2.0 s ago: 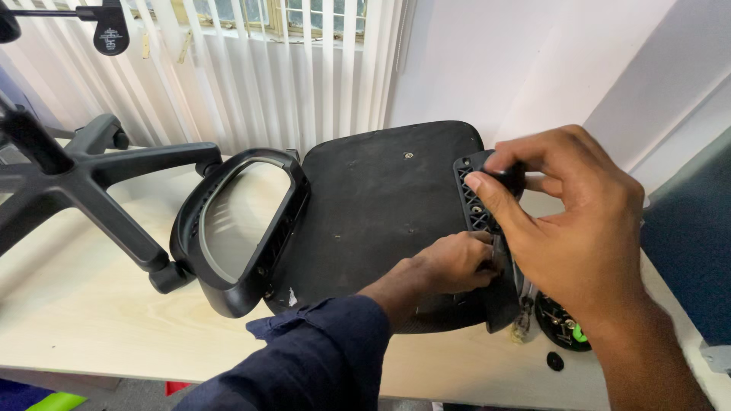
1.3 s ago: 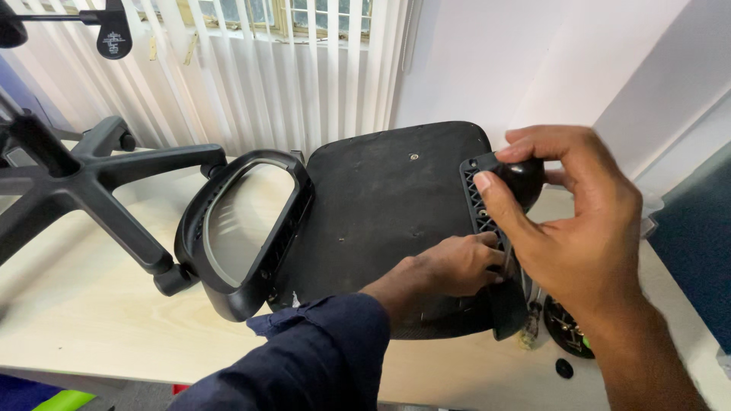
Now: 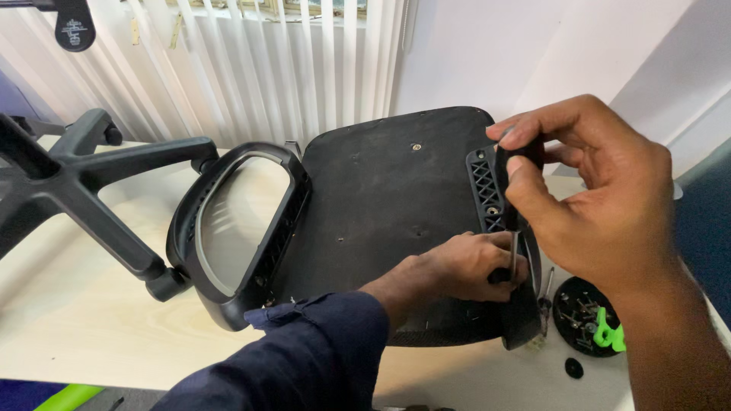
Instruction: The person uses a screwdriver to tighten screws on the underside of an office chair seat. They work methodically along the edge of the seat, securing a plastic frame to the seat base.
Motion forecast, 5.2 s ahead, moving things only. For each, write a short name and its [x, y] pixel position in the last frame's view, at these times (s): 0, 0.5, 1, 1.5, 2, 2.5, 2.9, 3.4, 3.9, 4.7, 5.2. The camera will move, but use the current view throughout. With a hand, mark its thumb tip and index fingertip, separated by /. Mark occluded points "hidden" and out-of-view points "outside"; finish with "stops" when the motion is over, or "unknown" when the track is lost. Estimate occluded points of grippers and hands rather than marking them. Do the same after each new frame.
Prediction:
black-handled screwdriver: [514, 194] [501, 179] [528, 194] [541, 202] [515, 200] [511, 195] [512, 208] [512, 214] [528, 217] [566, 193] [520, 201]
left hand: [509, 294]/[518, 280] [510, 298]/[509, 277] [507, 296]/[518, 279] [511, 297]/[529, 270] [503, 292]/[530, 270] [504, 294]/[531, 271] [508, 291]/[526, 269] [524, 276]/[529, 270] [511, 294]/[527, 269] [508, 294]/[504, 272] [506, 298]/[504, 278]
right hand: [515, 153]/[515, 134] [468, 166]/[491, 143] [498, 182]/[532, 150] [493, 199]/[516, 165] [470, 192]/[482, 166] [483, 192]/[471, 171] [488, 208]/[488, 178] [490, 220]/[484, 184] [500, 203]/[492, 172] [545, 186]/[556, 152] [481, 199]/[502, 157]

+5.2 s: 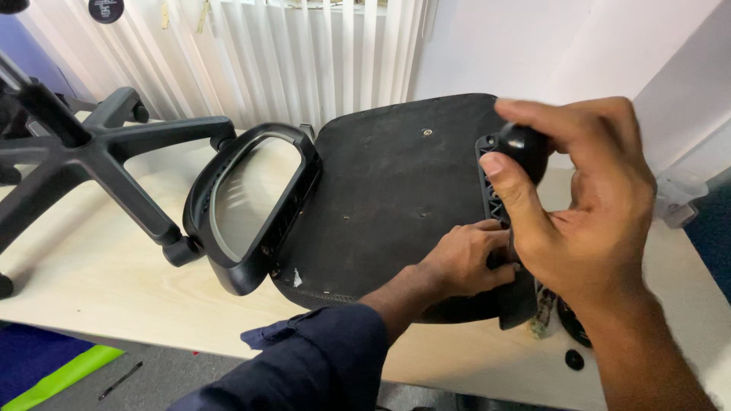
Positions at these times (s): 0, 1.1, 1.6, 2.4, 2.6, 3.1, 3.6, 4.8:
black-handled screwdriver: [524, 158] [487, 190] [479, 180] [488, 151] [494, 145] [521, 148] [521, 156] [533, 151]
left hand: [510, 273]/[509, 255] [507, 277]/[519, 271] [509, 267]/[515, 261] stops
right hand: [488, 157]/[509, 116] [503, 150]/[493, 132] [465, 149]/[487, 121] [469, 147]/[471, 120] [478, 140]/[471, 112] [493, 141]/[493, 125] [507, 146]/[493, 126] [522, 142]/[509, 125]

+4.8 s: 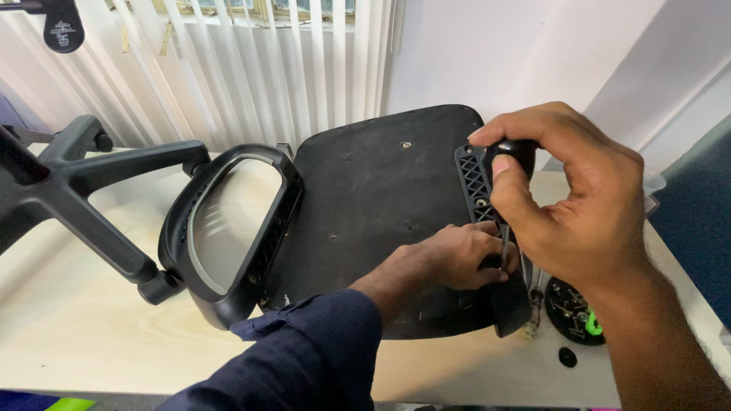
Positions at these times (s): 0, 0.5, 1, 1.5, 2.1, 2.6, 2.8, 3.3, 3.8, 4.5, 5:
black-handled screwdriver: [514, 163] [517, 170] [520, 174] [506, 190] [507, 165] [505, 183] [498, 193] [494, 156] [541, 152] [499, 202] [489, 198]
left hand: [504, 281]/[509, 270] [503, 280]/[506, 269] [500, 279]/[504, 269] [498, 277]/[507, 269] [498, 277]/[504, 270] [503, 281]/[501, 269] [504, 281]/[504, 269] [504, 279]/[499, 265] [495, 278]/[491, 265] [487, 286]/[491, 274] [493, 285]/[491, 266]
right hand: [502, 154]/[487, 138] [484, 162]/[489, 138] [493, 165]/[491, 146] [517, 155]/[501, 137] [481, 157]/[494, 122] [537, 145]/[492, 131] [510, 142]/[487, 144] [457, 146]/[481, 111] [591, 82]/[583, 46] [426, 218]/[429, 203] [421, 217]/[426, 208]

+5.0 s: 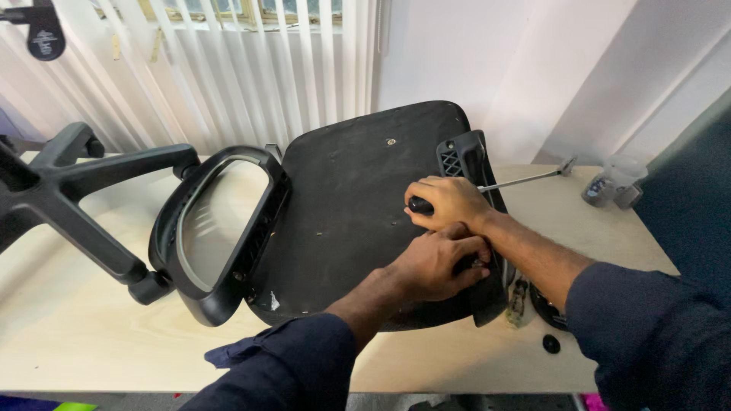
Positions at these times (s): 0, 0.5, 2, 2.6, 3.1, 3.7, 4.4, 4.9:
black-handled screwdriver: [477, 191] [479, 190] [495, 186] stops
left hand: [482, 275]/[481, 257] [489, 268]/[473, 255] [495, 273]/[483, 253] [485, 276]/[489, 265] [495, 276]/[499, 264] [485, 279]/[512, 259] [491, 266]/[483, 255] [477, 278]/[497, 259]
right hand: [412, 212]/[416, 203] [412, 209]/[418, 200] [432, 188]/[437, 179] stops

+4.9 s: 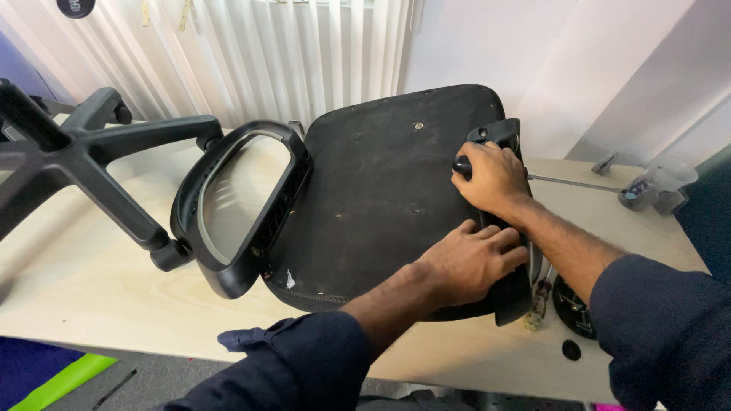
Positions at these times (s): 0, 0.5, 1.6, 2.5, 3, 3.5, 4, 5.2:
left hand: [498, 272]/[521, 254] [522, 270]/[498, 240] [507, 270]/[514, 258] [544, 261]/[511, 232] [514, 258]/[521, 240] [522, 265]/[525, 241] [520, 265]/[510, 233] [469, 213]/[454, 224]

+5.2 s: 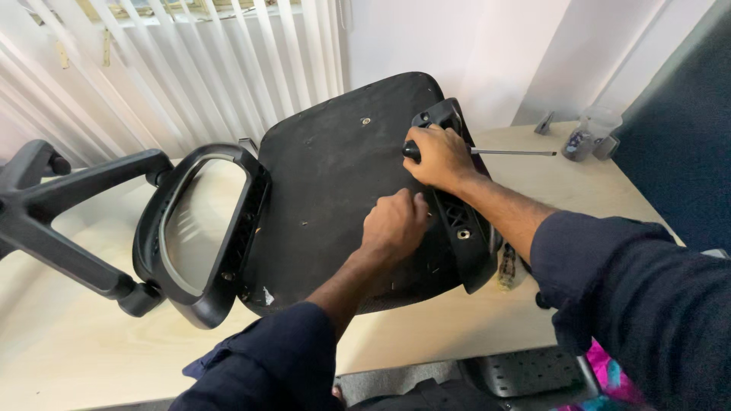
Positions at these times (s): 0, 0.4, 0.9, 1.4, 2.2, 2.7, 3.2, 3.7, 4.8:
black-handled screwdriver: [471, 151] [463, 155] [472, 178] [468, 184] [568, 226] [558, 241] [533, 182] [485, 166] [481, 175]
black plastic loop armrest: [463, 210] [463, 210] [463, 210] [463, 210] [463, 210] [463, 210] [463, 210] [482, 186] [473, 198]
small metal screw: [428, 212] [383, 206] [388, 205] hidden hidden hidden hidden hidden hidden
left hand: [420, 198]/[409, 211] [372, 197]/[384, 215] [374, 195]/[386, 214] [381, 191]/[391, 210] [513, 201]/[502, 192] [529, 198]/[511, 197] [506, 138]/[495, 146] [316, 202]/[301, 187] [252, 236]/[244, 239]
right hand: [407, 160]/[411, 146] [397, 146]/[402, 139] [399, 206]/[390, 199] [393, 205]/[396, 203] [554, 228]/[564, 226] [547, 244]/[558, 238] [517, 185]/[524, 180] [446, 184]/[489, 162] [463, 200]/[493, 166]

